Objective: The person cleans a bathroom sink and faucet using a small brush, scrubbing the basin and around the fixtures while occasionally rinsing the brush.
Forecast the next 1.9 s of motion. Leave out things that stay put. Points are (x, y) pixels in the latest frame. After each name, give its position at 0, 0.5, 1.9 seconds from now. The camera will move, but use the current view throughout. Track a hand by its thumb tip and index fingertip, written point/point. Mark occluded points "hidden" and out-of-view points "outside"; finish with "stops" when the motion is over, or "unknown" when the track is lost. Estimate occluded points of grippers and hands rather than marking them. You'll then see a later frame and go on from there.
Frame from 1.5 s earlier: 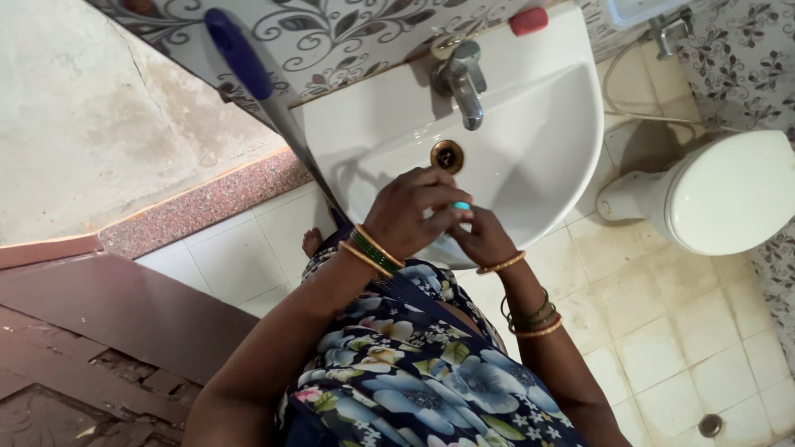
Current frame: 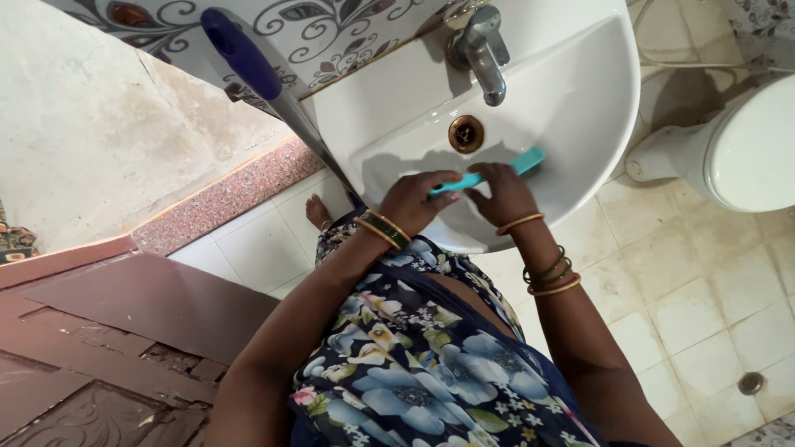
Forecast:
small turquoise cleaning brush: (487, 175) (387, 194) (494, 190)
left hand: (455, 194)/(457, 178) (388, 174)/(377, 149) (478, 229)/(478, 203)
right hand: (460, 198)/(464, 172) (404, 214)/(398, 189) (481, 202)/(480, 175)

